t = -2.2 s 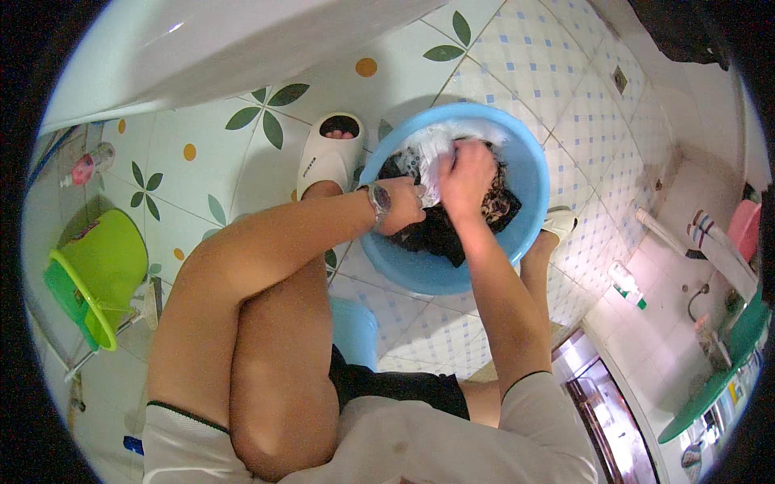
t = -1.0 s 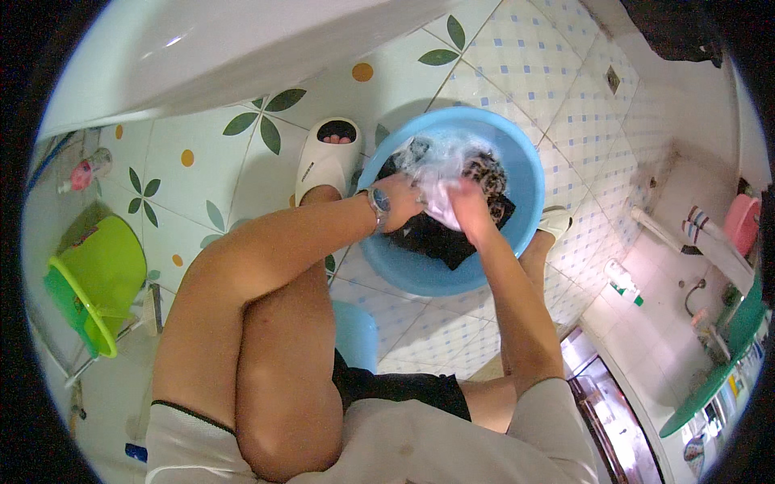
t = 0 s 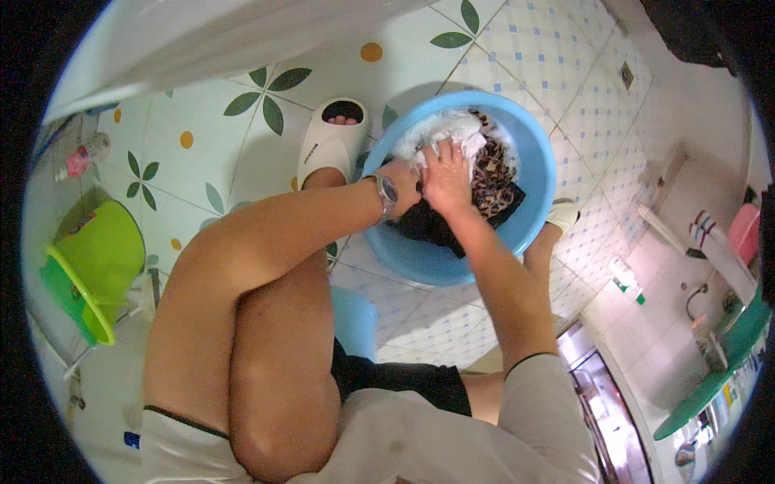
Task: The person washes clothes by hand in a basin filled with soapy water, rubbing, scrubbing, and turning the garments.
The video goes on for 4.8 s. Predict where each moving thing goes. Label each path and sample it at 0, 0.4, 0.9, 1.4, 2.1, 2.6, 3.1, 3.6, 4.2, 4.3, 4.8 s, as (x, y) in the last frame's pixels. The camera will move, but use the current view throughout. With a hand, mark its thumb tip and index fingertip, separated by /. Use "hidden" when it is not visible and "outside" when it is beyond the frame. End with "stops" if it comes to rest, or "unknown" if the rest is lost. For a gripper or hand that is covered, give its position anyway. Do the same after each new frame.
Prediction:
white garment: (453, 136) (442, 198) (455, 162) (465, 164) (453, 161) (438, 161) (444, 165) (439, 163) (430, 159) (436, 161) (452, 186)
leopard-print garment: (490, 175) (490, 175) (490, 175) (490, 175) (490, 175) (490, 175) (490, 175) (498, 178) (503, 180) (514, 183) (495, 193)
left hand: (411, 202)/(408, 185) (393, 200)/(403, 186) (409, 199)/(408, 188) (419, 191)/(419, 176) (404, 193)/(406, 185) (403, 193)/(402, 190) (401, 192)/(407, 185) (418, 179)/(441, 167) (403, 190)/(412, 180) (402, 186)/(411, 174) (411, 188)/(418, 180)
right hand: (426, 166)/(429, 142) (442, 171)/(441, 170) (438, 201)/(435, 176) (483, 165)/(479, 154) (465, 135)/(466, 132) (440, 208)/(447, 184) (442, 186)/(447, 168) (452, 148)/(464, 135) (426, 181)/(432, 164) (434, 166)/(440, 153) (444, 233)/(455, 205)

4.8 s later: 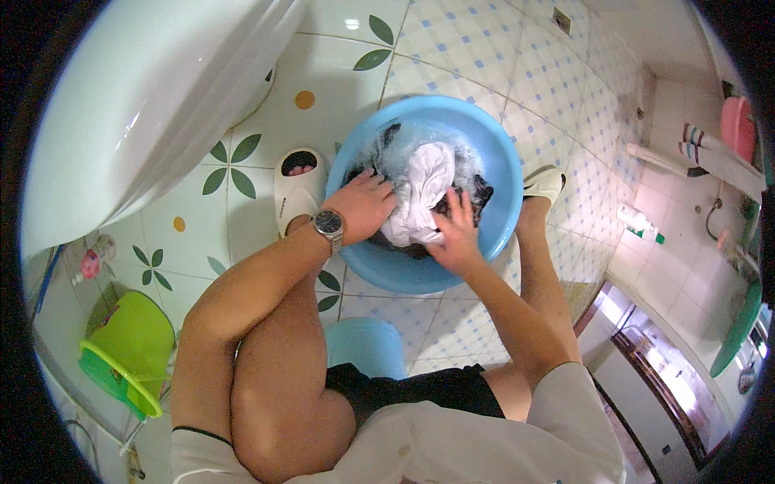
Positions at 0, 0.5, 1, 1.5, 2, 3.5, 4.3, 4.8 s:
white garment: (423, 194) (414, 167) (428, 184) (439, 167) (419, 171) (427, 187) (448, 178) (463, 169)
leopard-print garment: (447, 192) (433, 208) (442, 208) (450, 208) (413, 230) (425, 227) (422, 213) (397, 196)
left hand: (381, 209)/(386, 199) (384, 210)/(391, 198) (365, 160)/(382, 119) (366, 161)/(385, 121) (364, 161)/(381, 120) (373, 169)/(398, 135) stops
right hand: (430, 240)/(431, 211) (421, 158)/(431, 162) (431, 224)/(443, 193) (445, 156)/(449, 151) (421, 196)/(429, 165) (466, 210)/(465, 187) (470, 190)/(465, 179) (420, 165)/(427, 153)

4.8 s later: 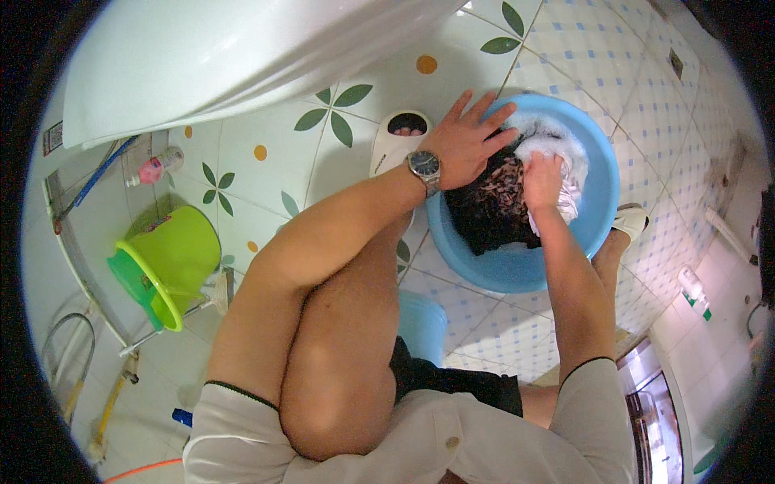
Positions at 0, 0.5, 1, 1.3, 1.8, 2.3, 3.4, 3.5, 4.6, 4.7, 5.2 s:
white garment: (561, 181) (543, 240) (532, 209) (542, 236) (559, 217) (526, 213) (516, 208) (533, 195) (519, 181) (512, 198) (540, 183)
leopard-print garment: (503, 188) (537, 185) (533, 148) (527, 193) (534, 169) (553, 180) (553, 169) (557, 159) (575, 171) (566, 175) (583, 194)
left hand: (484, 155)/(516, 132) (489, 156)/(520, 131) (484, 154)/(515, 130) (482, 154)/(510, 130) (481, 152)/(509, 130) (479, 150)/(504, 128) (478, 148)/(505, 129) (478, 149)/(505, 129) (478, 150)/(500, 130) (476, 150)/(499, 130) (481, 150)/(506, 129)
right hand: (521, 164)/(530, 155) (571, 207)/(570, 201) (530, 159)/(532, 146) (552, 189)/(547, 177) (511, 199)/(516, 177) (576, 185)/(562, 176) (513, 220)/(518, 188) (528, 200)/(531, 179) (525, 166)/(530, 163) (520, 184)/(527, 175) (519, 181)/(525, 170)

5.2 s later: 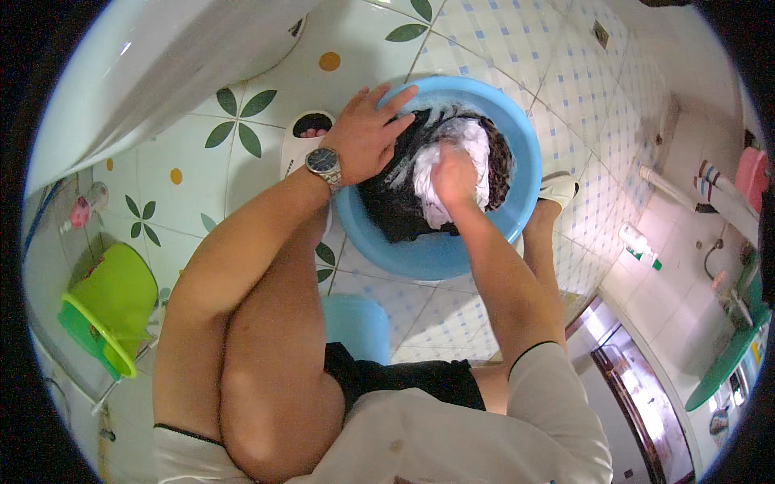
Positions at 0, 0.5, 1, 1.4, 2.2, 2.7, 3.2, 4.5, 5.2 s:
white garment: (454, 163) (451, 207) (447, 175) (455, 180) (452, 205) (404, 215) stops
leopard-print garment: (498, 167) (462, 173) (460, 218) stops
black garment: (390, 196) (390, 196) (390, 196) (376, 182) (413, 161) (413, 165) (426, 156) (406, 170) (403, 172)
left hand: (387, 139)/(410, 114) (387, 135)/(407, 109) (392, 134)/(414, 107) (393, 128)/(411, 92) (392, 133)/(410, 95) stops
right hand: (433, 165)/(438, 153) (478, 216)/(493, 191) (451, 152)/(466, 147) (388, 195)/(383, 162) (408, 223)/(406, 203) (436, 162)/(444, 147) (398, 193)/(410, 161) (397, 142)/(396, 132) (417, 215)/(424, 197)

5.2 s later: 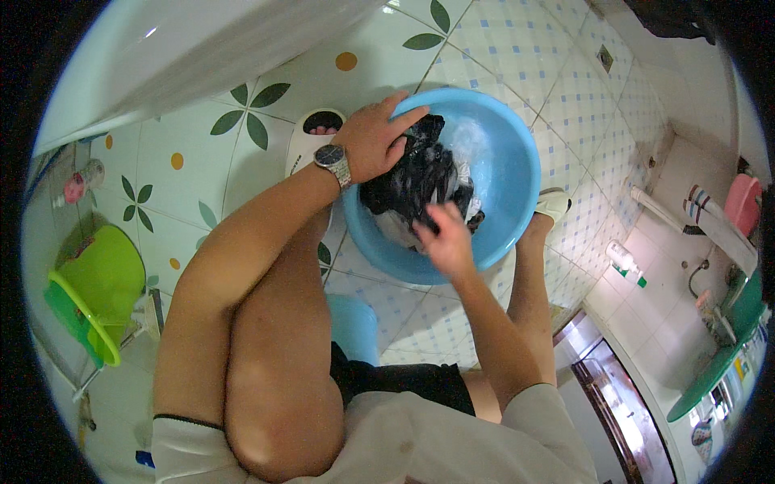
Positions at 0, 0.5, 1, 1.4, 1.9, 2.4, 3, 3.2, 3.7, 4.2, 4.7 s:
black garment: (420, 178) (412, 180) (429, 171) (430, 168) (424, 160) (422, 165) (420, 164) (434, 168) (417, 180) (447, 202) (426, 216)
left hand: (401, 137)/(425, 107) (399, 137)/(421, 111) (395, 138)/(414, 112) (403, 136)/(423, 111) (398, 139)/(416, 113) (391, 137)/(409, 113) (397, 137)/(412, 113) stops
right hand: (421, 221)/(430, 204) (405, 169)/(411, 151) (429, 224)/(440, 212) (468, 154)/(471, 151) (420, 195)/(448, 167) (450, 187)/(459, 173) (430, 180)/(437, 157) (447, 167)/(453, 157) (429, 143)/(449, 120) (458, 245)/(461, 215) (409, 156)/(424, 148)

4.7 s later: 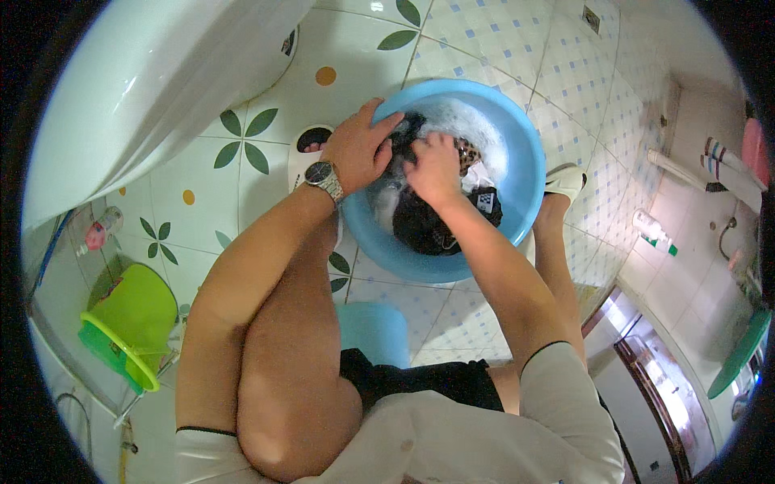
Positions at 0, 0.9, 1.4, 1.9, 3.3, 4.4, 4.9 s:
black garment: (432, 212) (431, 205) (421, 210) (422, 189) (408, 202) (417, 206) (407, 175)
right hand: (406, 154)/(419, 144) (449, 226)/(438, 198) (404, 150)/(412, 143) (441, 122)/(452, 113) (417, 225)/(418, 207) (408, 178)/(410, 155) (404, 185)/(408, 160)

